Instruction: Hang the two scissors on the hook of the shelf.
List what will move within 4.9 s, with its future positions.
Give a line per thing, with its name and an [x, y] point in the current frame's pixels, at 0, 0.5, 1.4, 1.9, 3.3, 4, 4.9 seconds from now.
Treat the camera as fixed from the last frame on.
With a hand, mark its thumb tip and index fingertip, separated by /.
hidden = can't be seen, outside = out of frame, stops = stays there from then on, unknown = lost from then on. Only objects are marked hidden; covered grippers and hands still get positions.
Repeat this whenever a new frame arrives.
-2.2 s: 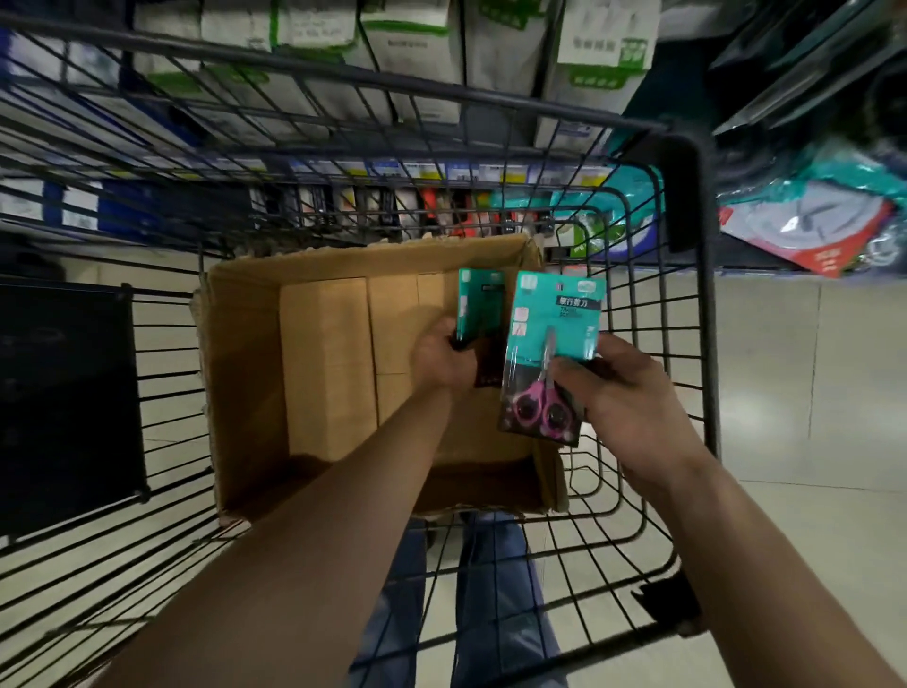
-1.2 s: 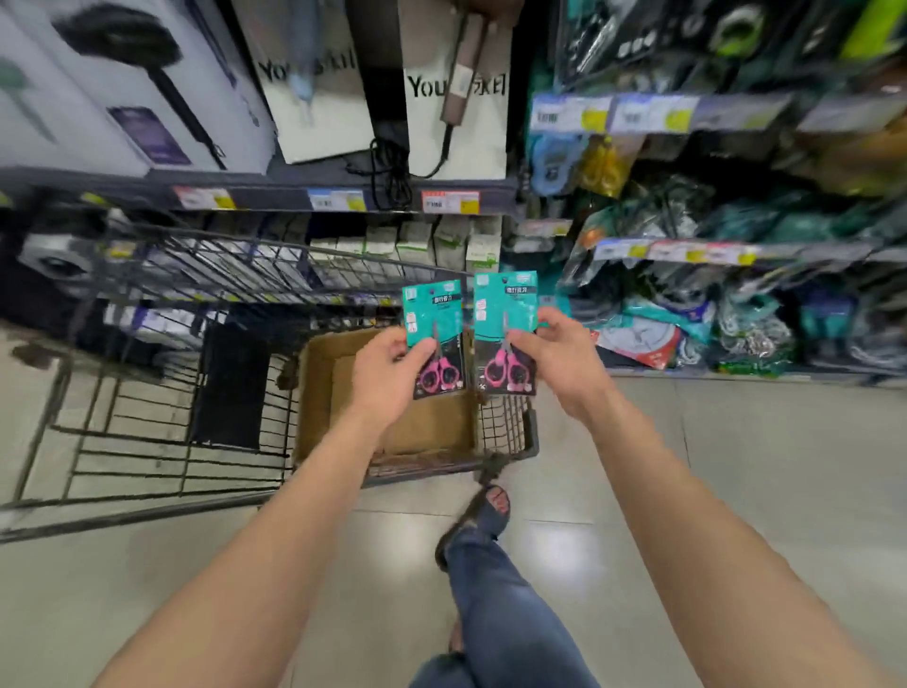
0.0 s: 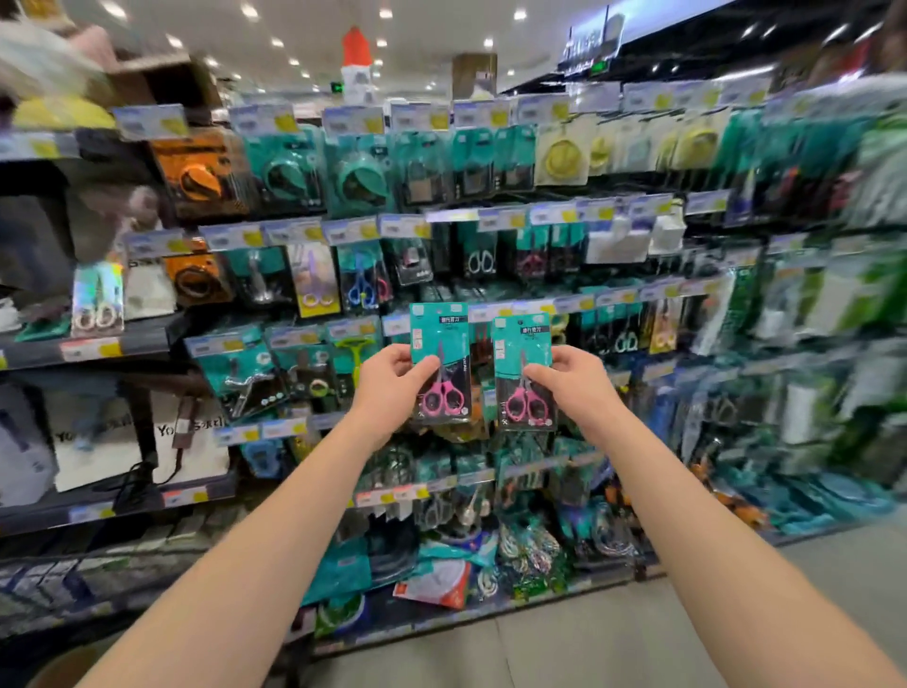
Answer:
pink scissors in teal package: [523, 372] [549, 323] [547, 269] [544, 254] [546, 256] [544, 254] [538, 257]
pink scissors in teal package: [441, 363] [470, 326] [491, 288] [498, 282] [507, 280] stops
left hand: [433, 358]/[428, 356] [466, 319]/[460, 316] [487, 282]/[484, 282] [497, 275]/[494, 276] stops
right hand: [525, 365]/[525, 360] [552, 316]/[552, 308] [548, 258]/[548, 257] [548, 235]/[557, 234] [550, 243]/[551, 236] [550, 241]/[554, 241] [549, 244]/[540, 243]

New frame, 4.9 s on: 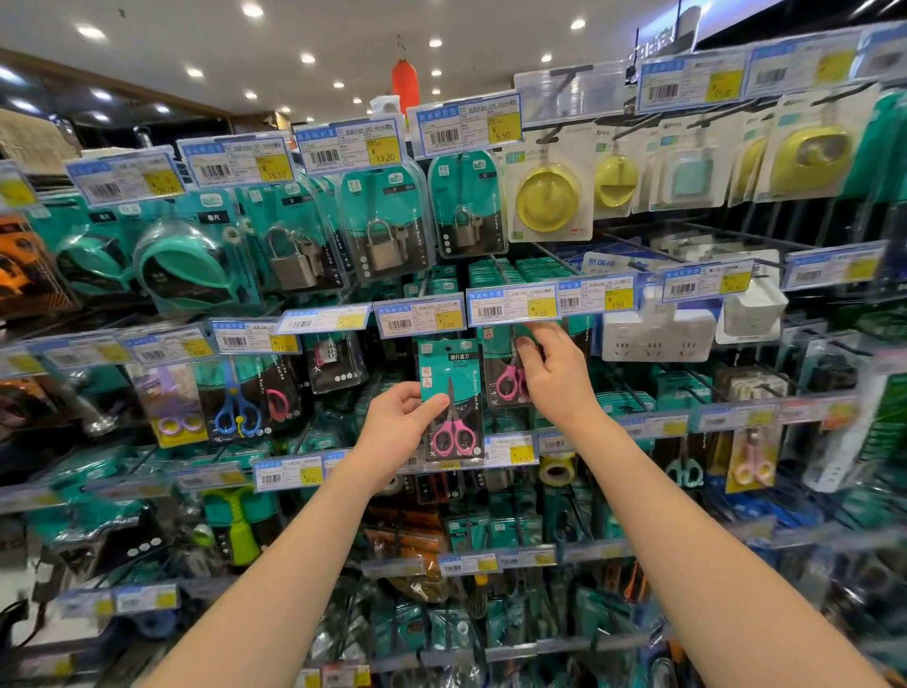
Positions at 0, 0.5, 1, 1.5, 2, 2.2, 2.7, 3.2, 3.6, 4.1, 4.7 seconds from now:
pink scissors in teal package: [451, 400] [452, 394] [449, 393] [456, 391] [450, 390] [451, 391] [451, 389] [490, 379] [507, 376] stops
left hand: [445, 396]/[443, 391] [446, 390]/[444, 386] [442, 389]/[442, 385] [448, 387]/[447, 382] [443, 386]/[442, 382] [442, 387]/[442, 384] [444, 385]/[443, 382] [481, 370]/[480, 367] [500, 366]/[496, 357] [505, 356]/[502, 350] [500, 350]/[494, 345]
right hand: [524, 342]/[514, 336] [527, 342]/[517, 345] [527, 340]/[518, 341] [527, 346]/[517, 328] [526, 348]/[518, 326] [524, 348]/[518, 324] [522, 340]/[536, 333] [524, 345]/[532, 351] [518, 349]/[514, 354] stops

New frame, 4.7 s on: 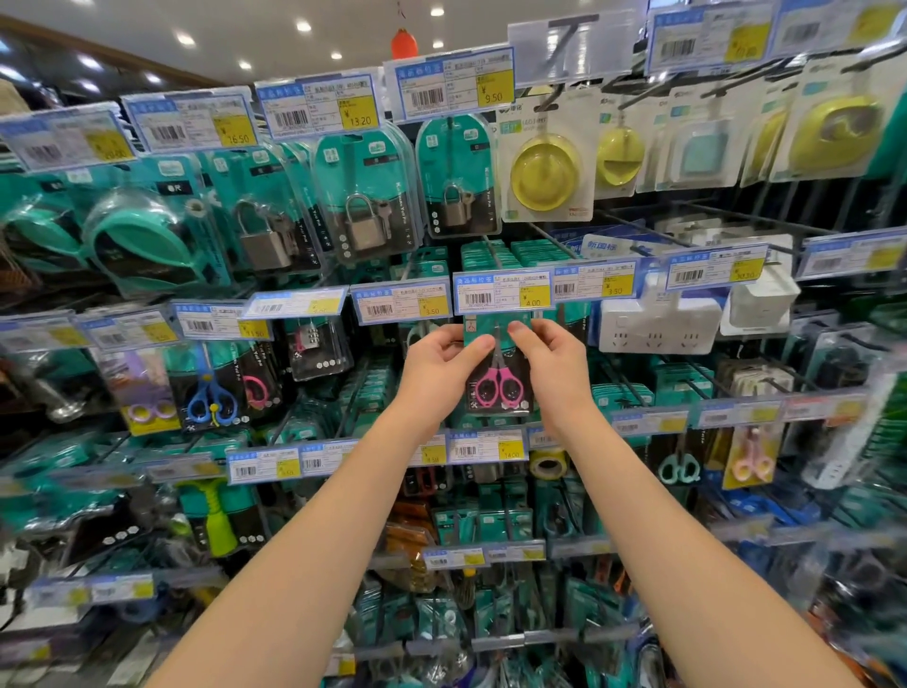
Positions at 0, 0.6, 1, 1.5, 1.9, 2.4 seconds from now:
right hand: [509, 320]/[508, 339] [504, 305]/[520, 339] [507, 302]/[509, 329] [507, 302]/[497, 311] [512, 302]/[502, 317] [508, 332]/[517, 360]

